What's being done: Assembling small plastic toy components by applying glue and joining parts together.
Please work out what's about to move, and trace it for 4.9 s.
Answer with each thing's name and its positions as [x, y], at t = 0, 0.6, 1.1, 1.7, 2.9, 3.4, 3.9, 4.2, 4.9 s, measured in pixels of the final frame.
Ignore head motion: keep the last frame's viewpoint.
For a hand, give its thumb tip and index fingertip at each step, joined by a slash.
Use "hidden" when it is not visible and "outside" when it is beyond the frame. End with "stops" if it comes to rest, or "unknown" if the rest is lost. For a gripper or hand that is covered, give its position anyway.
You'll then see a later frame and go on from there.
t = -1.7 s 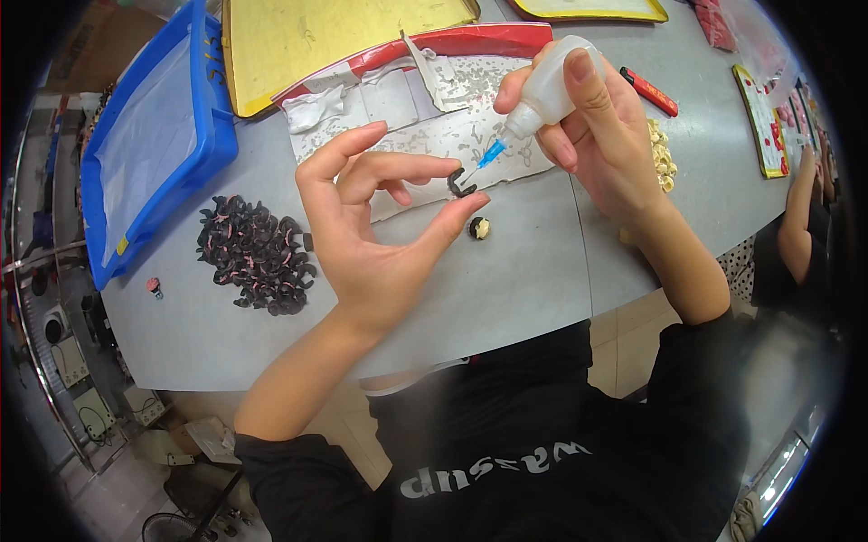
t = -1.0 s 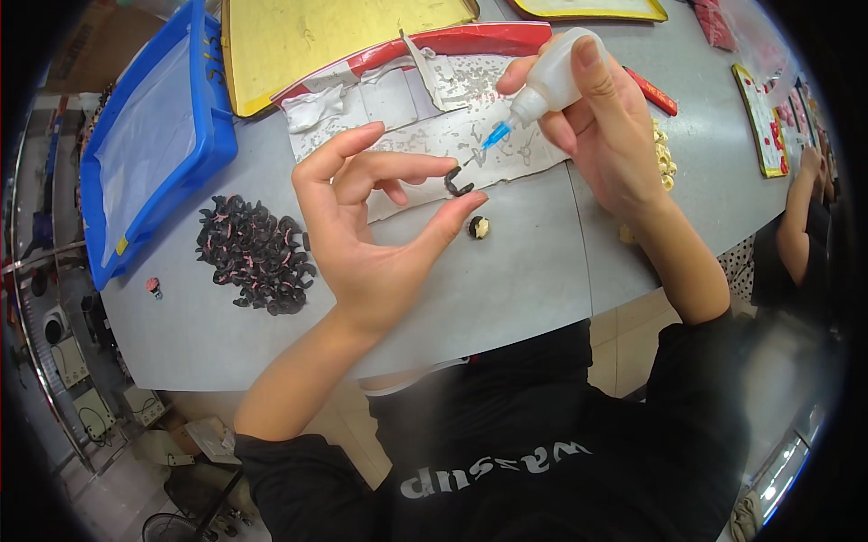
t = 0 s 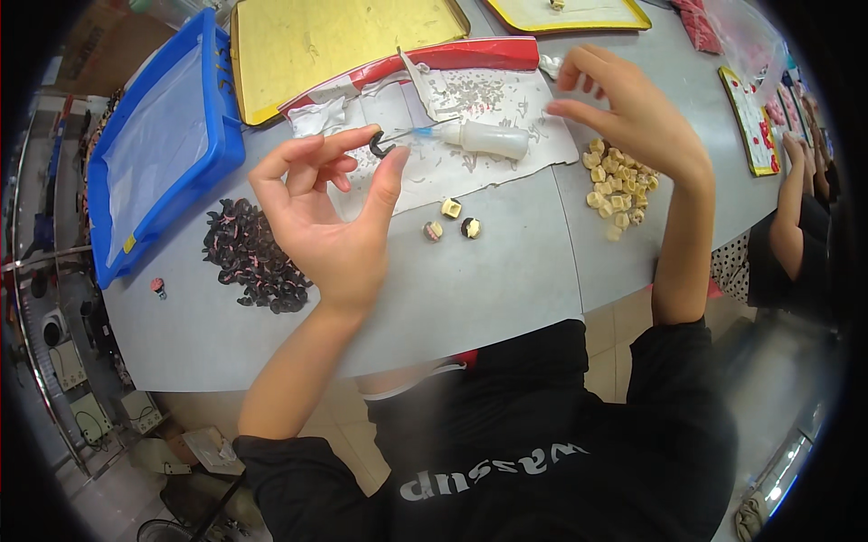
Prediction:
black curved toy hair piece: [378, 145] [392, 148] [400, 152] [421, 169] hidden [439, 175] [438, 175] [438, 175] [443, 189]
cream toy head: hidden hidden [587, 119] [490, 134] [478, 165] [464, 168] [456, 171] [455, 172] [457, 185]
left hand: [404, 161]/[318, 141] [412, 166]/[337, 142] [420, 167]/[349, 141] [438, 184]/[375, 154] unknown
right hand: [560, 111]/[576, 89] [598, 139]/[606, 114] [593, 129]/[591, 108] [509, 147]/[488, 133] [488, 188]/[473, 156] [487, 185]/[467, 154] [484, 180]/[463, 156] [484, 179]/[465, 157] [485, 190]/[470, 169]

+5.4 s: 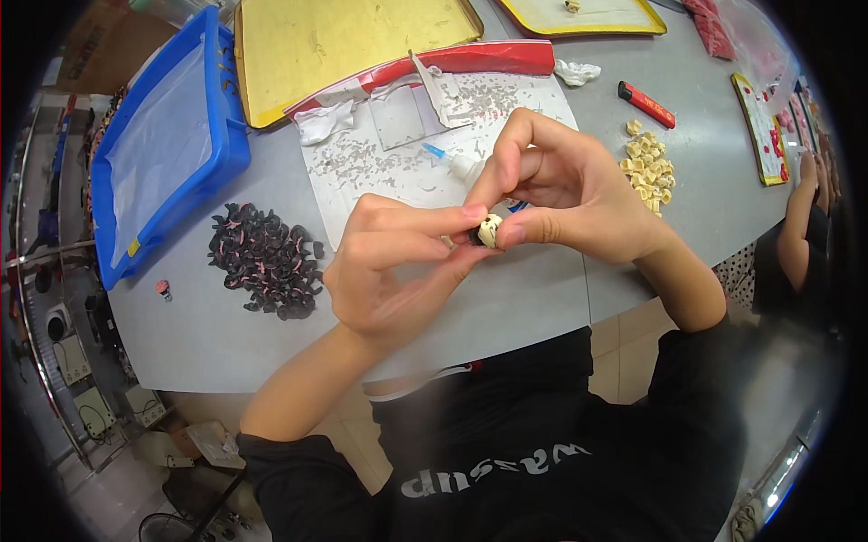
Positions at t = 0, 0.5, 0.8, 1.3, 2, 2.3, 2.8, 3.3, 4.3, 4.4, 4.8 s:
black curved toy hair piece: [476, 234] [482, 239] [492, 252] [483, 256] [495, 252] [501, 266] [499, 281] [492, 283] [476, 253] stops
cream toy head: [490, 230] [493, 238] [500, 250] [491, 254] [503, 255] [505, 271] [504, 285] [497, 285] [486, 246] stops
left hand: [479, 245]/[443, 243] [481, 246]/[446, 249] [491, 252]/[459, 257] [495, 257]/[453, 270] [495, 256]/[476, 249] [491, 268]/[492, 258] [509, 305]/[492, 277] [508, 295]/[496, 277] [479, 263]/[497, 217] [478, 266]/[499, 222] [474, 265]/[501, 232]
right hand: [501, 239]/[513, 182] [503, 252]/[529, 171] [510, 269]/[542, 178] [507, 279]/[485, 255] [517, 293]/[495, 254] [521, 308]/[500, 266] [518, 316]/[504, 277] [510, 316]/[507, 278] [499, 268]/[483, 226] [497, 271]/[482, 228] [497, 265]/[490, 223]

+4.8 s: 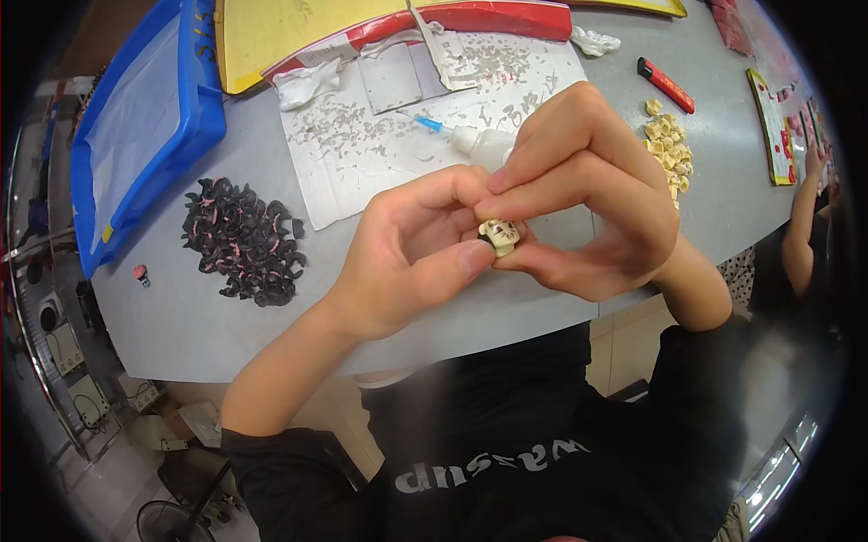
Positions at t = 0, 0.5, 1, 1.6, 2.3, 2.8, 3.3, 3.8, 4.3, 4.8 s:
glue bottle with blue nozzle: [491, 148] [491, 148] [491, 148] [491, 148] [491, 148] [491, 148] [491, 148] [491, 148] [518, 152] [535, 80]
black curved toy hair piece: [486, 240] [495, 243] [496, 247] [482, 262] [486, 254] [509, 277] [495, 288] [455, 201] [437, 199] [437, 199]
cream toy head: [499, 236] [509, 240] [510, 245] [494, 260] [499, 251] [519, 273] [507, 282] [467, 197] [442, 191] [442, 191]
left hand: [481, 252]/[513, 213] [481, 251]/[522, 220] [486, 256]/[524, 227] [484, 270]/[497, 243] [473, 235]/[494, 222] [493, 273]/[516, 258] [504, 292]/[508, 265] [443, 213]/[445, 183] [350, 154]/[324, 136] [189, 236]/[182, 220]
right hand: [506, 251]/[502, 202] [511, 256]/[512, 209] [510, 264]/[511, 212] [498, 273]/[499, 233] [522, 258]/[511, 181] [520, 304]/[511, 246] [518, 308]/[505, 259] [533, 151]/[529, 110] [511, 168]/[518, 126] [531, 89]/[530, 57]

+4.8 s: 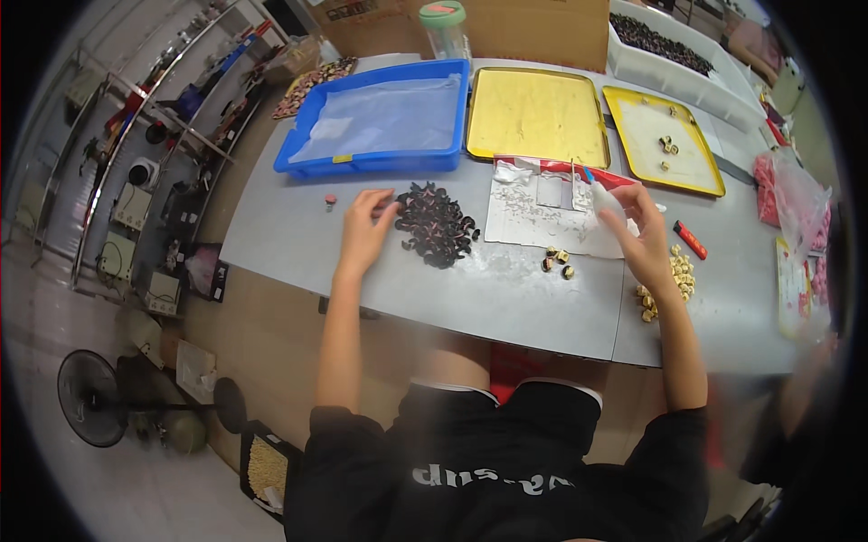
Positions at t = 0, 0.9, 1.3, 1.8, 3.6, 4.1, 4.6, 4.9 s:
glue bottle with blue nozzle: [608, 207] [607, 200] [626, 197] [628, 193] hidden [621, 205] stops
black curved toy hair piece: hidden [387, 206] [457, 211] [579, 226] [569, 255] stops
left hand: [390, 204]/[392, 192] [387, 194]/[388, 190] [395, 179]/[395, 170] [576, 237]/[586, 217] [570, 278]/[562, 224] stops
right hand: [607, 214]/[611, 200] [607, 207]/[611, 190] [625, 198]/[622, 182] [638, 194]/[627, 180] unknown

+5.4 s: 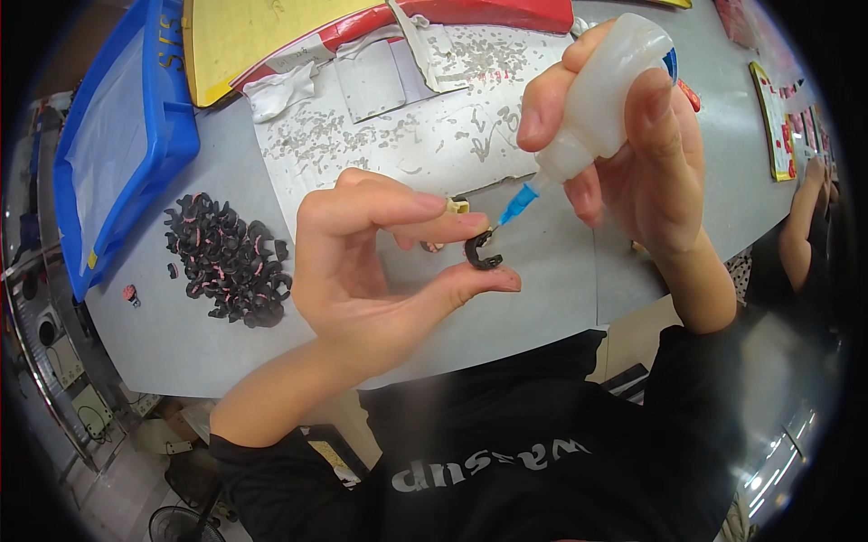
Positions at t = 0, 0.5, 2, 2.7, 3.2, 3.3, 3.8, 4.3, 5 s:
glue bottle with blue nozzle: [606, 95] [630, 51] [497, 192] stops
black curved toy hair piece: [477, 255] [433, 223] [368, 164] [384, 195] [409, 201] [413, 207] [419, 217] [426, 236] [440, 245]
cream toy head: hidden hidden [573, 19] [445, 130] [441, 183] [439, 193] [437, 211] [446, 232] [456, 245]
left hand: [498, 280]/[437, 205] [465, 256]/[329, 180] [409, 183]/[299, 162] [436, 211]/[305, 193] [451, 217]/[336, 202] [451, 223]/[344, 210] [453, 230]/[351, 221] [464, 247]/[369, 240] [469, 259]/[398, 251]
right hand: [689, 84]/[558, 52] [671, 15]/[585, 0] [577, 41]/[573, 27] [474, 151]/[416, 112] [473, 191]/[424, 137] [466, 204]/[423, 148] [469, 223]/[449, 140] [473, 247]/[487, 141] [484, 261]/[503, 147]

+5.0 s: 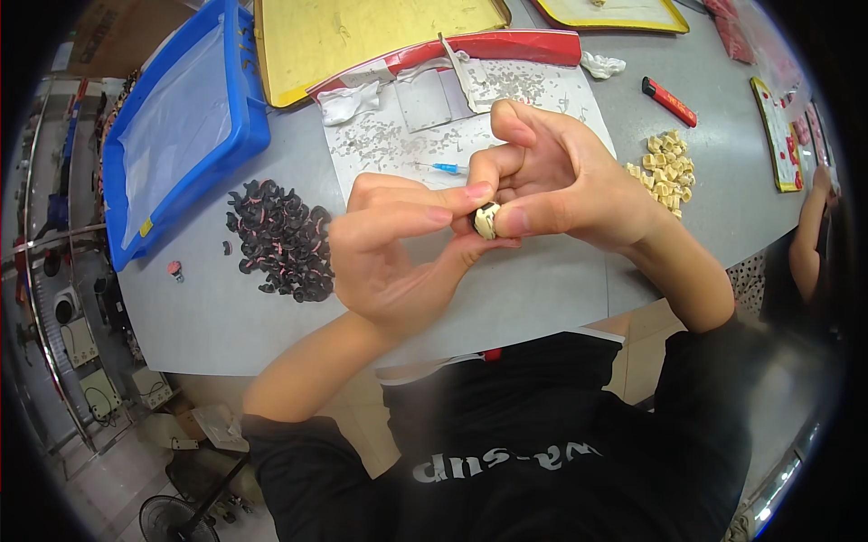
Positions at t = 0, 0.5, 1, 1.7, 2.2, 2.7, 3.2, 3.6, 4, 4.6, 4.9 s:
black curved toy hair piece: [476, 220] [473, 216] [454, 218] [472, 220] [474, 226] [449, 210] [482, 277] [487, 296] [488, 304] stops
cream toy head: [488, 220] [487, 216] [468, 210] [484, 214] [484, 220] [464, 206] [492, 277] [498, 296] [499, 305] stops
left hand: [497, 238]/[448, 212] [493, 229]/[465, 183] [462, 234]/[457, 183] [467, 225]/[477, 202] [472, 226]/[477, 214] [459, 222]/[445, 184] [482, 276]/[477, 261] [501, 305]/[477, 273] [514, 325]/[484, 287] [516, 329]/[490, 280] [516, 331]/[498, 286]
right hand: [508, 232]/[522, 151] [508, 221]/[516, 153] [494, 228]/[474, 158] [485, 245]/[470, 190] [481, 235]/[472, 194] [491, 233]/[484, 178] [508, 306]/[522, 222] [509, 329]/[534, 227] [511, 336]/[535, 228] [510, 329]/[536, 220] [512, 333]/[531, 219]

